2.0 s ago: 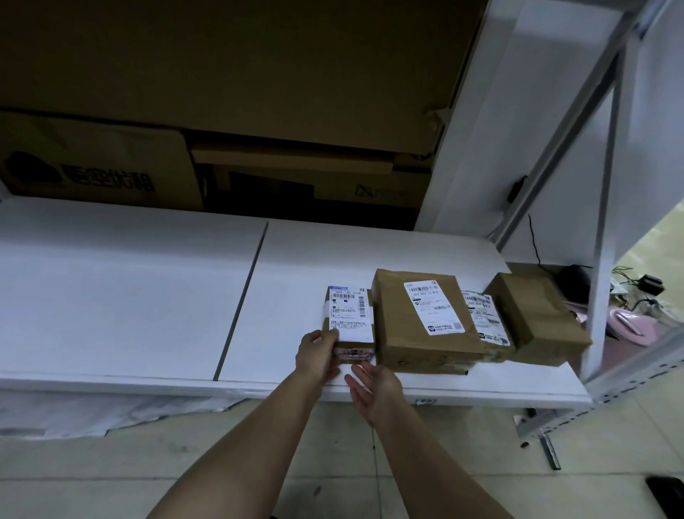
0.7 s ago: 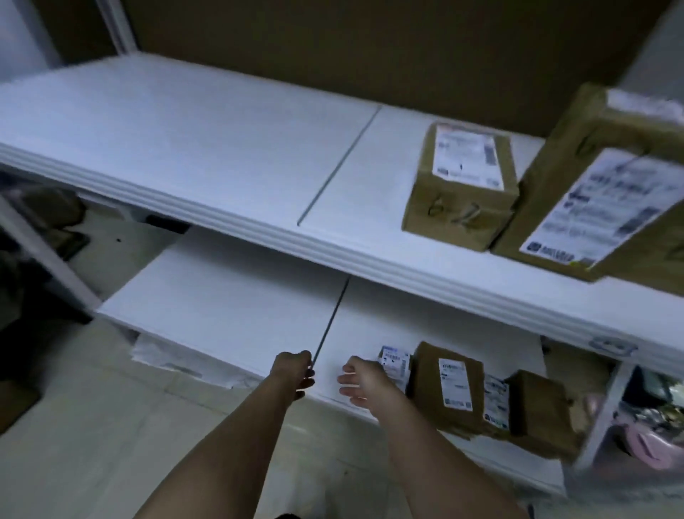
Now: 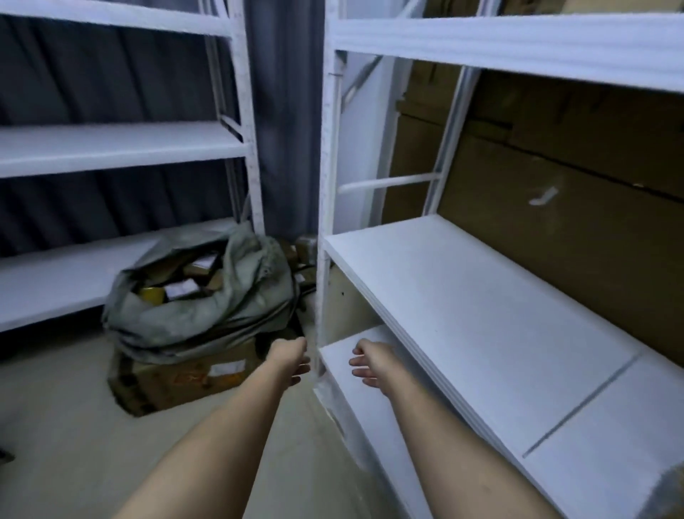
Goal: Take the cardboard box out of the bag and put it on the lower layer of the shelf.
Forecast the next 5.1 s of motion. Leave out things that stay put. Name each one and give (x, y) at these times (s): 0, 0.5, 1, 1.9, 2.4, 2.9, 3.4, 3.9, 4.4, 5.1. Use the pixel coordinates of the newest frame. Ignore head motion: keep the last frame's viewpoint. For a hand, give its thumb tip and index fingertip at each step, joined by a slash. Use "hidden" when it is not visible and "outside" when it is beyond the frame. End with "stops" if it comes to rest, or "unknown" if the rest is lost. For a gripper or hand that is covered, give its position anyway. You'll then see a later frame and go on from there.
cardboard box marked 6-3: (182, 290) (182, 290) (182, 290) (182, 290) (181, 289) (182, 287) (171, 251) (171, 201) (196, 184) (241, 211)
left hand: (304, 345)/(307, 352) (160, 259)/(164, 266) (133, 228)/(134, 230) (155, 250)/(159, 254) (182, 283)/(177, 292) (176, 280)/(168, 292) (156, 239)/(156, 251) (156, 190)/(154, 193) (178, 171)/(183, 171) (227, 190)/(239, 203)
right hand: (358, 350)/(354, 355) (215, 262)/(210, 267) (183, 227)/(179, 229) (184, 248)/(181, 250) (186, 284)/(193, 286) (194, 280)/(200, 284) (177, 238)/(187, 248) (176, 190)/(187, 203) (196, 173)/(202, 183) (240, 200)/(252, 217)

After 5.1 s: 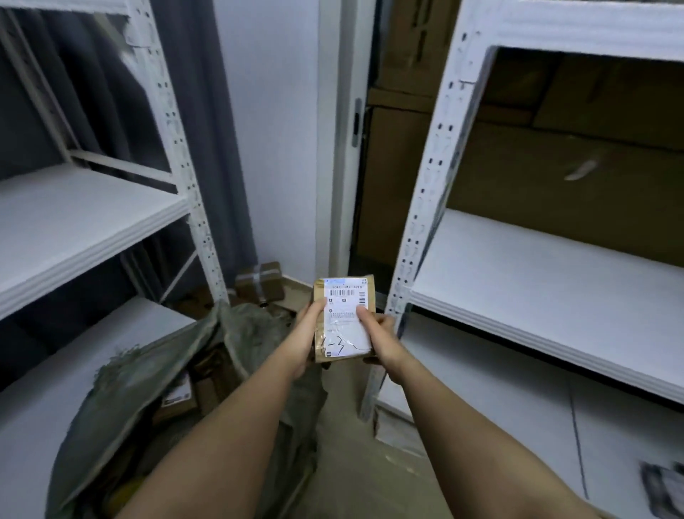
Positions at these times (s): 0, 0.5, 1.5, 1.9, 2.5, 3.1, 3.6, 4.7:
small box covered by white label: (665, 490) (665, 490) (665, 490) (665, 490) (665, 490) (665, 490) (665, 490) (683, 495)
cardboard box marked 6-3: (344, 318) (580, 400) outside outside (682, 514) (654, 503) (644, 492) (649, 491)
left hand: (326, 299)/(333, 306) (555, 370)/(537, 368) outside outside outside/(655, 490) (644, 515)/(632, 478) (631, 499)/(614, 465) (636, 496)/(622, 472)
right hand: (357, 307)/(367, 318) (594, 392)/(587, 405) outside outside (681, 518)/(675, 508) outside/(665, 508) (655, 514)/(658, 504) (671, 506)/(677, 494)

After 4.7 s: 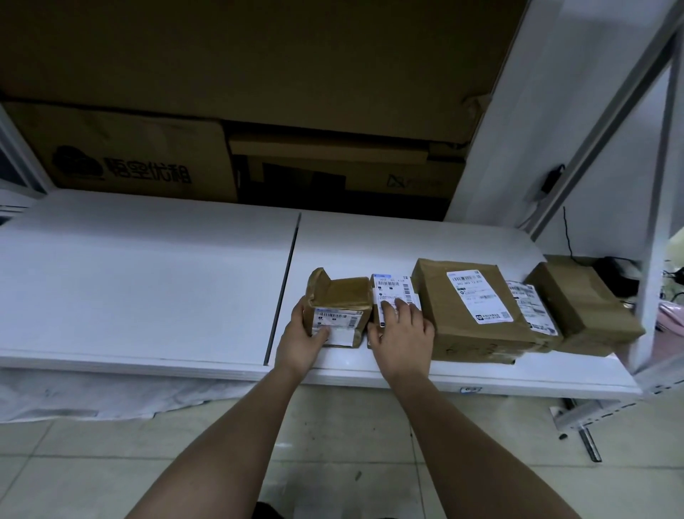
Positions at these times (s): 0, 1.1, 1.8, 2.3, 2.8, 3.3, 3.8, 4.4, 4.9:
left hand: (326, 325)/(311, 300) outside unknown
right hand: (372, 319)/(386, 300) (169, 24)/(200, 88) unknown

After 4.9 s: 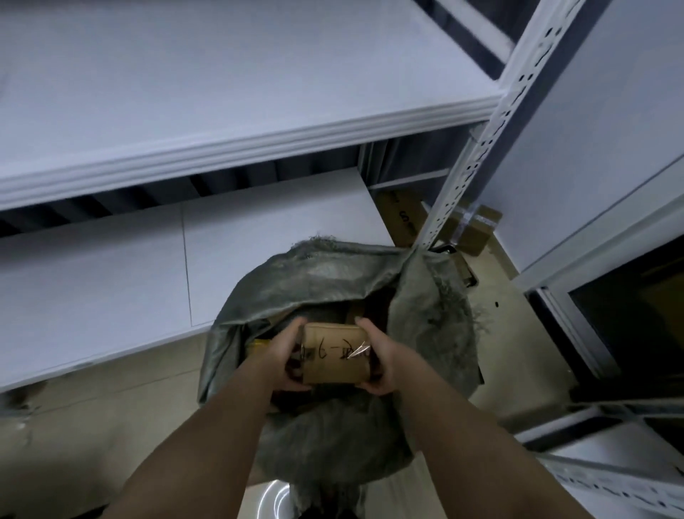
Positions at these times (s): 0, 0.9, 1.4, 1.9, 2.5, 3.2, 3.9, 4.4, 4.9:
cardboard box with scribbled writing: (335, 353) (465, 353) outside hidden hidden hidden hidden hidden hidden
left hand: (314, 315)/(317, 342) (453, 294)/(445, 339) outside unknown
right hand: (348, 316)/(350, 351) (521, 311)/(486, 348) outside unknown

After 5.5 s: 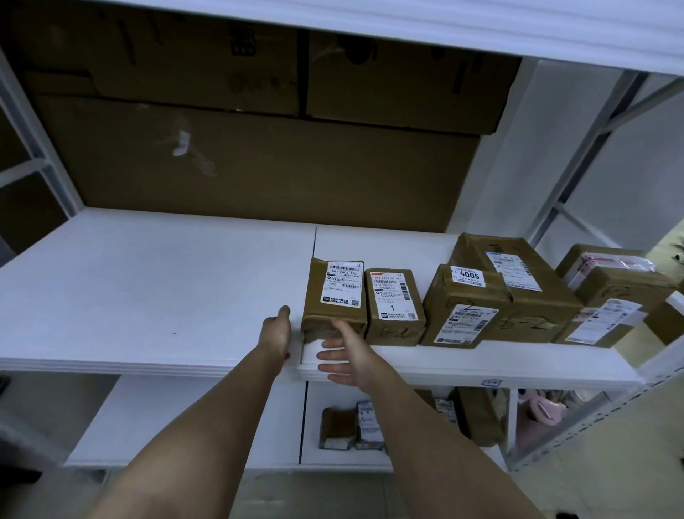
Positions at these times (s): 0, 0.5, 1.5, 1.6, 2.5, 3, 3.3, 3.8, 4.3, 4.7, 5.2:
left hand: (283, 307)/(287, 319) (128, 365)/(139, 369) outside outside outside outside outside outside outside outside outside
right hand: (332, 319)/(317, 346) (199, 347)/(199, 351) outside outside outside outside outside outside outside outside outside

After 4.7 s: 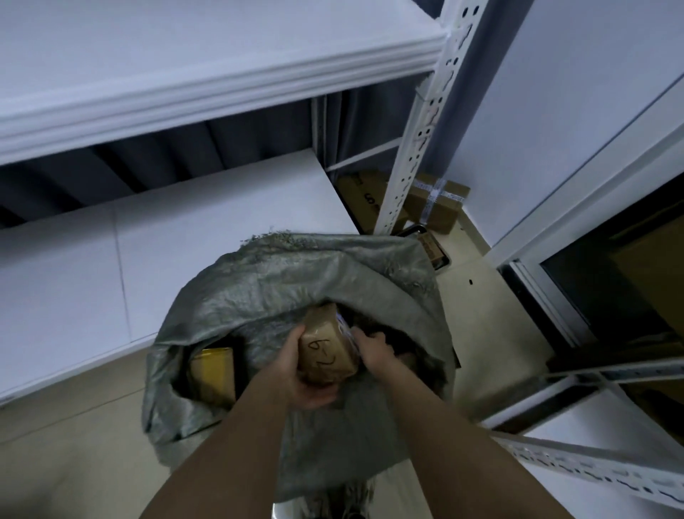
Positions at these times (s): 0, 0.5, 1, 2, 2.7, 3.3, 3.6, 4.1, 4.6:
narrow cardboard box marked 6-2: (328, 344) (335, 348) (397, 345) hidden hidden hidden hidden hidden hidden
left hand: (309, 322)/(333, 357) (306, 324)/(313, 352) (372, 267)/(381, 312) unknown
right hand: (353, 328)/(370, 335) (345, 314)/(334, 339) (394, 269)/(381, 303) unknown

